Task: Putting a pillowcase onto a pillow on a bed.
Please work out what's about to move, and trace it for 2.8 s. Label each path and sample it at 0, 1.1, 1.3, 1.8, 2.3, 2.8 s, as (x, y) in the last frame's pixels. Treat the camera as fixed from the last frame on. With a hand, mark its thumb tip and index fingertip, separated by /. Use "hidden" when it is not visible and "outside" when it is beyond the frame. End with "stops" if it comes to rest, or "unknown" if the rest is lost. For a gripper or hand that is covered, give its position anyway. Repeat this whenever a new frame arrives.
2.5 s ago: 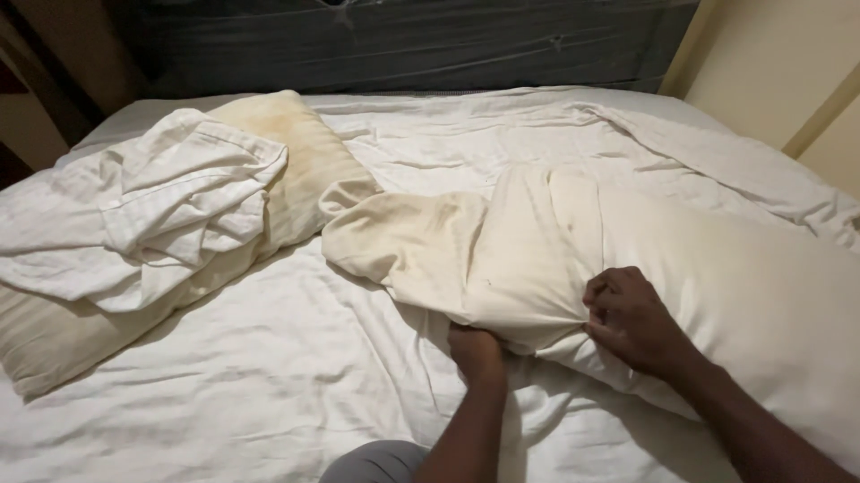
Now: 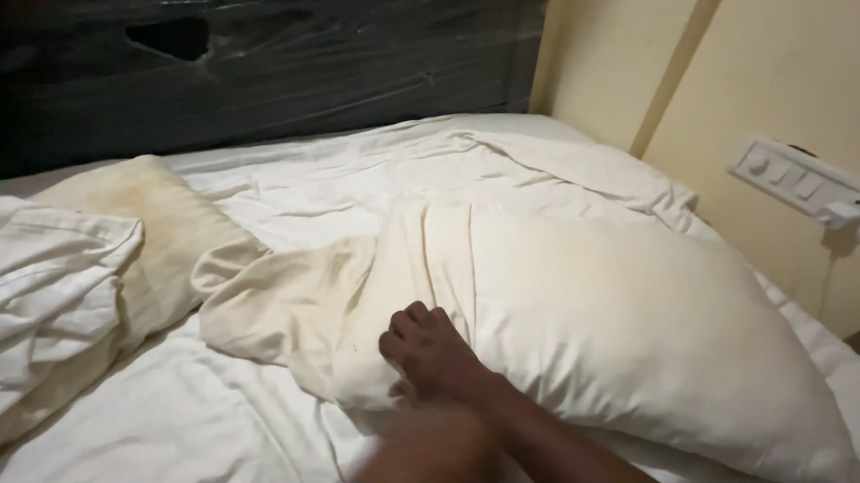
cream pillowcase: (347, 306) (351, 318) stops
smooth off-white pillow: (618, 329) (583, 312) stops
left hand: (397, 451)/(392, 448) (396, 378)/(392, 367) (397, 384)/(394, 381) (361, 380)/(381, 373) (346, 371)/(363, 358) (338, 369)/(353, 378)
right hand: (395, 384)/(397, 355) (435, 339)/(439, 331) (432, 349)/(436, 336) (461, 364)/(464, 342) (467, 345)/(472, 334) (463, 388)/(443, 371)

